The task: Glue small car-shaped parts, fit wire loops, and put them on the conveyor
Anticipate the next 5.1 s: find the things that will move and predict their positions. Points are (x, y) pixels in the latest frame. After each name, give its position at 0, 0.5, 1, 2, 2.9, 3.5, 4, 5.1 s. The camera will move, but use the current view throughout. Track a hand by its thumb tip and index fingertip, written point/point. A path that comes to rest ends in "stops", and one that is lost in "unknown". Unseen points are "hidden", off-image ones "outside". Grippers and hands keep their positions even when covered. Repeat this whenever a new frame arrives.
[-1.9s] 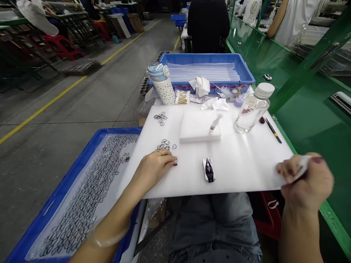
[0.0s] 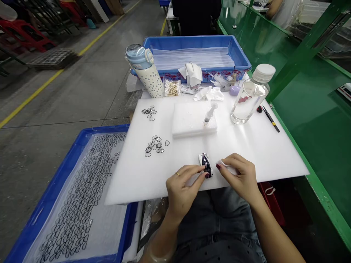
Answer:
white wiping tissue: (222, 164) (219, 167) (218, 166) (223, 167) (219, 168) (237, 150) (247, 148) (247, 148)
left hand: (205, 172)/(205, 168) (205, 170)/(205, 163) (203, 170)/(205, 161) (208, 174)/(207, 155) (202, 169)/(204, 158) (200, 167)/(205, 157) (199, 166)/(206, 157) (201, 173)/(206, 163)
right hand: (219, 164)/(218, 166) (213, 165)/(212, 166) (213, 165)/(212, 166) (218, 166)/(215, 165) (220, 170)/(214, 167) (231, 154)/(231, 152) (211, 171)/(211, 167) (315, 138)/(319, 133)

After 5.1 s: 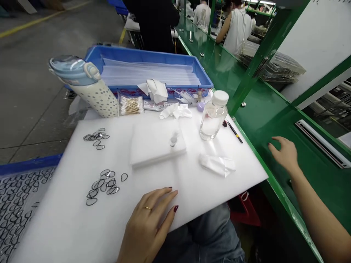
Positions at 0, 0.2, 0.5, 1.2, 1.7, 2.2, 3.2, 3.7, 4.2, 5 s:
black and white toy car body: (243, 104) (243, 104) (245, 112) (253, 148) (182, 200) (189, 211) (191, 211) stops
clear glue syringe: (174, 138) (174, 138) (174, 138) (174, 138) (177, 138) (227, 189) (223, 208) (222, 198) (225, 200) (260, 228)
right hand: (268, 143)/(270, 139) (246, 115)/(248, 110) (240, 105)/(243, 104) (256, 157)/(251, 145) (178, 150)/(176, 139) (217, 199)/(209, 194) (285, 211)/(236, 221) (246, 185)/(222, 211) (250, 191)/(223, 215) (313, 239)/(236, 230)

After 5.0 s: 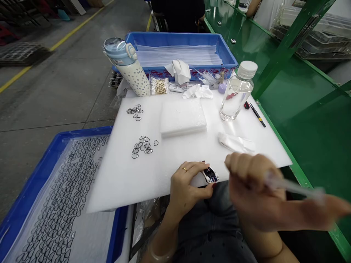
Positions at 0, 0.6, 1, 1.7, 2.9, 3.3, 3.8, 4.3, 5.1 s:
black and white toy car body: (210, 175) (206, 169) (202, 162) stops
white wiping tissue: (236, 142) (230, 141) (237, 137) (263, 138) (275, 98) (258, 71) (188, 159) (218, 153) (214, 162)
clear glue syringe: (280, 183) (194, 106) stops
clear bottle with white cap: (237, 92) (237, 92) (237, 92) (237, 92) (256, 93) (240, 98) stops
left hand: (209, 180)/(210, 167) (203, 176)/(207, 155) (182, 165)/(186, 155) (149, 148)/(154, 146) (182, 160)/(185, 154) (180, 162)/(185, 156) (180, 165)/(183, 159) (188, 165)/(188, 160) (199, 164)/(200, 156)
right hand: (346, 179)/(255, 181) (226, 124)/(224, 126) (237, 127)/(239, 136) (280, 121)/(273, 127) (290, 71)/(279, 76) (255, 64)/(257, 64) (190, 165)/(182, 164) (221, 154)/(214, 155) (210, 161)/(208, 160)

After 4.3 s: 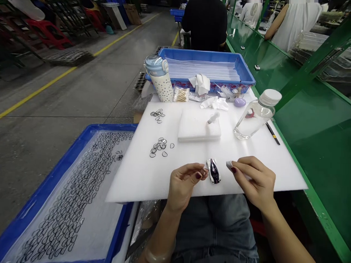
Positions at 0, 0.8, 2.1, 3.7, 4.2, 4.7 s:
black and white toy car body: (214, 171) (215, 170) (212, 172) (318, 182) (345, 205) outside
white wiping tissue: (230, 165) (223, 172) (223, 173) hidden hidden hidden
left hand: (202, 173)/(203, 167) (210, 173)/(212, 165) (210, 176)/(212, 159) unknown
right hand: (235, 167)/(229, 166) (221, 172)/(219, 171) (225, 175)/(221, 172) (312, 184)/(322, 175) (350, 202)/outside (278, 173)/(274, 168)

